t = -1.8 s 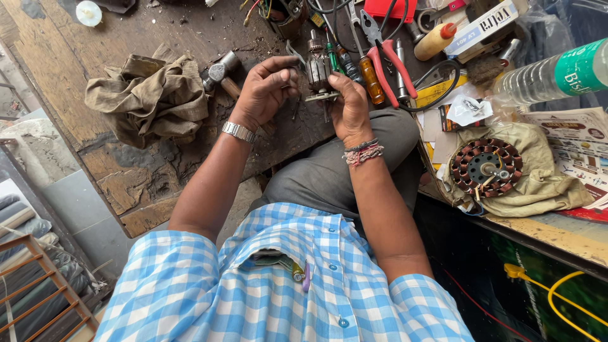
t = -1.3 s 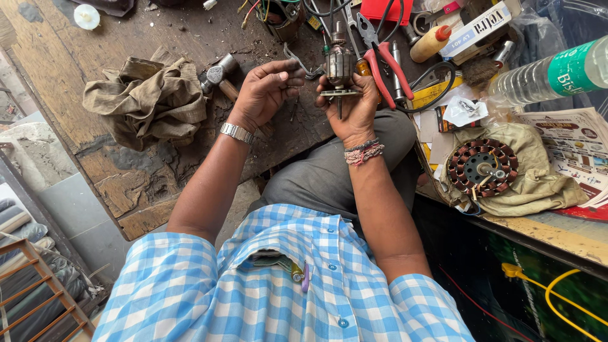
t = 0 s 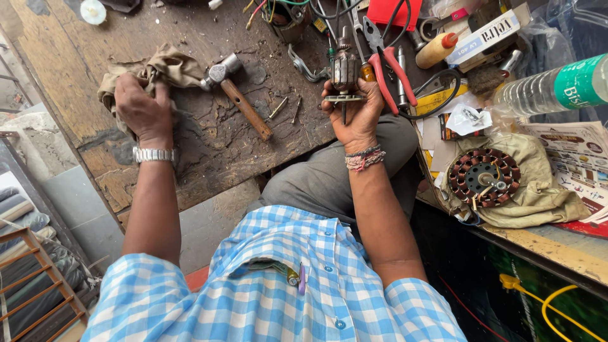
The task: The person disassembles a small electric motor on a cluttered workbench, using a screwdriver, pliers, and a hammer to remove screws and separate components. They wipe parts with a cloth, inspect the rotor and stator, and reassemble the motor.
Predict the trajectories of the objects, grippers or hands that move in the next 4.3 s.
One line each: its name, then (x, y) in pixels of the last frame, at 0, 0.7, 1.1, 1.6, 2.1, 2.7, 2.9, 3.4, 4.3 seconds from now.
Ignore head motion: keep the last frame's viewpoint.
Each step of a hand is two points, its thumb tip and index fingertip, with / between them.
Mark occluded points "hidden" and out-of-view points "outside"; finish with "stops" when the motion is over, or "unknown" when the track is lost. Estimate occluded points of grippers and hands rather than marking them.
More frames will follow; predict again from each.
metal motor rotor with end plate: (345, 69) (206, 77) (171, 70) (171, 76) (172, 81) stops
crumpled olive-brown cloth: (152, 81) (123, 91) stops
curved metal bearing bracket: (306, 69) (306, 69) (306, 69) (306, 69) (299, 69) (298, 68) (292, 69) (328, 47) (322, 57)
motor stator with coloured wires: (286, 19) (286, 19) (286, 19) (286, 19) (286, 19) (275, 4) (278, 8) (274, 8) (288, 34)
left hand: (158, 78)/(142, 82) (226, 91)/(206, 75) (187, 92)/(155, 77) (193, 45)/(194, 21) (273, 43)/(236, 2) (293, 17)/outside (279, 1)/(276, 0) (272, 4)/outside (299, 62)/(269, 5)
right hand: (364, 79)/(338, 75) (306, 87)/(298, 89) (305, 90)/(299, 91) (304, 90)/(300, 91) (310, 83)/(308, 82) (310, 86)/(305, 73) (311, 81)/(310, 73) (333, 69)/(336, 60) (328, 82)/(328, 75)

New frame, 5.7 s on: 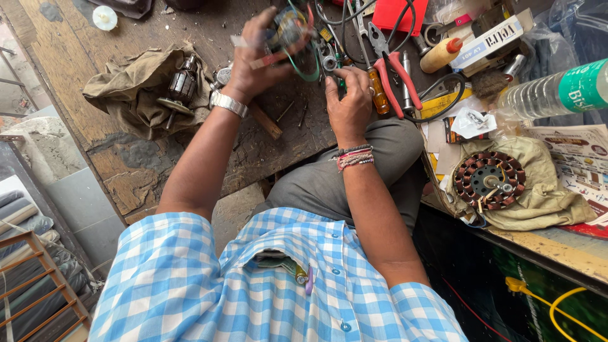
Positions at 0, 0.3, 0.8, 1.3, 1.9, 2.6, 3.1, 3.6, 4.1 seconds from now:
motor stator with coloured wires: (289, 31) (299, 43) (297, 44) (298, 45) (284, 28) (284, 36) stops
left hand: (296, 66)/(272, 7) (298, 75)/(282, 12) (296, 75)/(284, 16) (297, 75)/(283, 19) (293, 62)/(263, 0) stops
right hand: (328, 80)/(336, 74) (334, 78)/(339, 70) (321, 48)/(330, 35) (319, 51)/(326, 45) (344, 46)/(345, 42) (340, 48)/(343, 43) (345, 38)/(349, 25) (319, 62)/(321, 52) (300, 81)/(299, 75)

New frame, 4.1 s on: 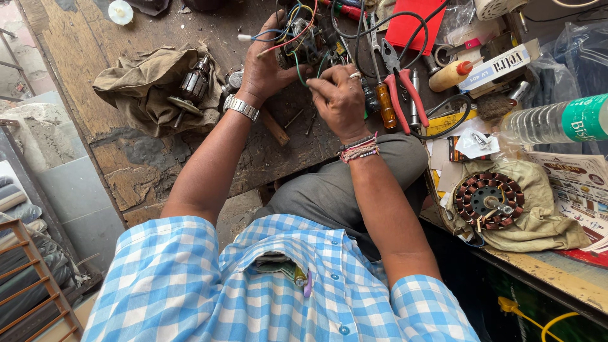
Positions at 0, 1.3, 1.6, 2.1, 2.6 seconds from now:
motor stator with coloured wires: (300, 42) (299, 40) (306, 43) (314, 54) (311, 54)
left hand: (308, 70)/(279, 10) (308, 70)/(283, 14) (311, 76)/(289, 17) (311, 78)/(301, 25) (308, 82)/(301, 25)
right hand: (312, 88)/(311, 82) (319, 75)/(319, 60) (325, 84)/(327, 69) (364, 58)/(365, 63) (370, 59)/(379, 51)

